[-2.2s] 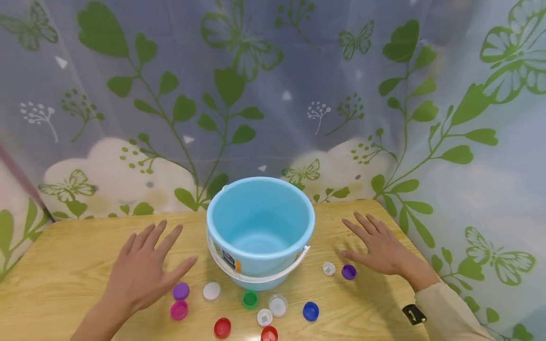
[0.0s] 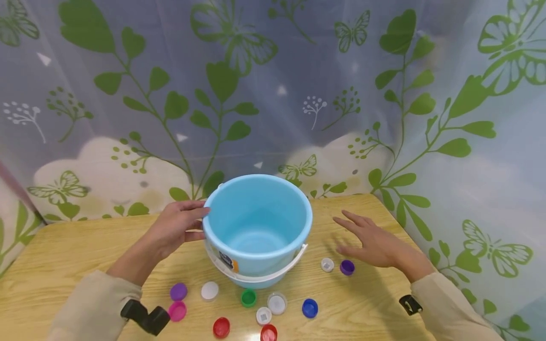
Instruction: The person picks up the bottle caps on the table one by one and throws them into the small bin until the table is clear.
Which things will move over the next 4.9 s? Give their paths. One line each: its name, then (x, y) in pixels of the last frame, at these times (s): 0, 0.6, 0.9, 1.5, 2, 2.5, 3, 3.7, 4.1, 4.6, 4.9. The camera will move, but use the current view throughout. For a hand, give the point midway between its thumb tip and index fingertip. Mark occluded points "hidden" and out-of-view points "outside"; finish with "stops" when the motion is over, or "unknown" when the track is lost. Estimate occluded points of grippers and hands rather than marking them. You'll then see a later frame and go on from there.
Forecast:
dark purple bottle cap: (347, 267) (346, 266) (346, 262) (336, 203) (277, 195) (262, 208) (264, 216) (276, 249) stops
right hand: (333, 230) (338, 262) (338, 259) (329, 204) (275, 197) (259, 208) (261, 219) (270, 183) (312, 184) (324, 241) (322, 258)

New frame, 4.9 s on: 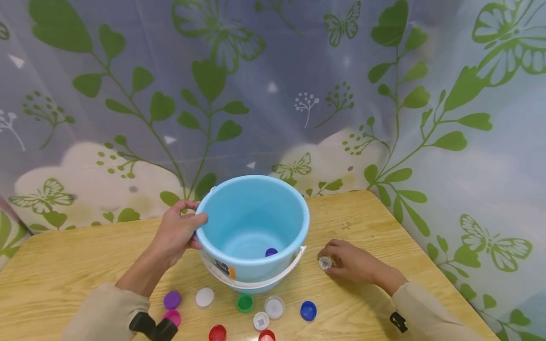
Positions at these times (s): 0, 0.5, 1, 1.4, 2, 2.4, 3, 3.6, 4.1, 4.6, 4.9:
small white bottle cap: (325, 262) (326, 263) (336, 229) (315, 184) (259, 199) (262, 209) (268, 213) (260, 248) stops
right hand: (319, 258) (320, 260) (328, 226) (310, 186) (258, 199) (260, 209) (263, 216) (266, 197) (311, 214) (305, 302) (302, 314)

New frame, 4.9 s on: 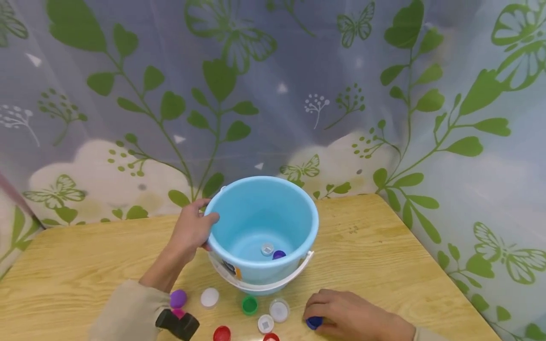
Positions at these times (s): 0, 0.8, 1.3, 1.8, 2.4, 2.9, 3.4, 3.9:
blue bottle cap: (314, 321) (329, 288) (304, 204) (263, 204) (266, 213) (256, 240) stops
right hand: (308, 318) (324, 289) (300, 207) (260, 202) (262, 214) (263, 213) (271, 188) (304, 231)

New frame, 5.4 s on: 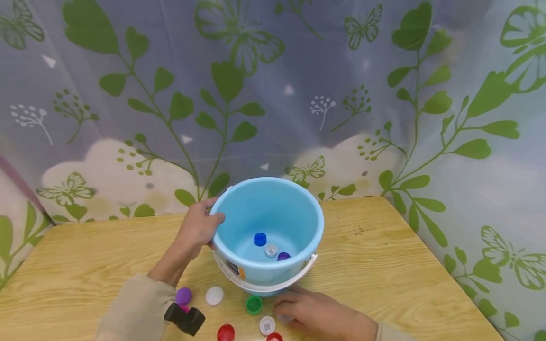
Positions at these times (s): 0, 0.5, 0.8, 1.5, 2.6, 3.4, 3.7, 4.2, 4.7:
translucent white bottle cap: (285, 314) (308, 321) (319, 270) (284, 200) hidden (277, 245) stops
right hand: (281, 315) (306, 316) (317, 270) (280, 201) (274, 214) (296, 262) outside outside outside

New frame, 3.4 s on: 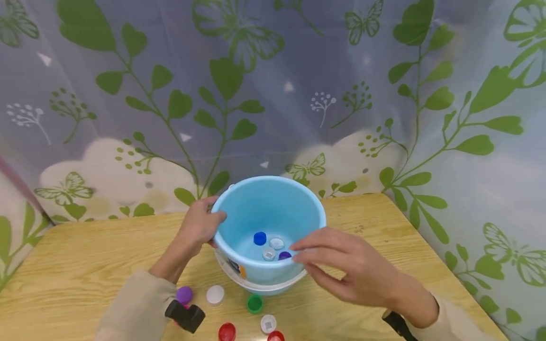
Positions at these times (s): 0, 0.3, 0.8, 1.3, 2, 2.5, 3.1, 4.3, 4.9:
red bottle cap: (276, 336) (276, 336) (276, 335) hidden hidden (304, 267) (284, 207) (290, 250) (290, 250)
right hand: (298, 261) outside outside outside outside (307, 274) (282, 212) (284, 198) (311, 194)

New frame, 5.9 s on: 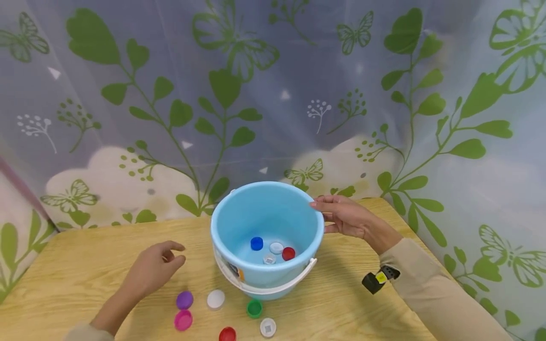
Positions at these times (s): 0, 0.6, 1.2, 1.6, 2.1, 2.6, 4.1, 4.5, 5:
light purple bottle cap: (184, 300) (185, 298) (191, 294) (182, 247) (211, 207) (256, 219) hidden hidden hidden
left hand: (190, 249) (202, 293) (199, 294) (195, 242) (223, 207) (264, 218) (204, 255) (202, 298) (198, 319)

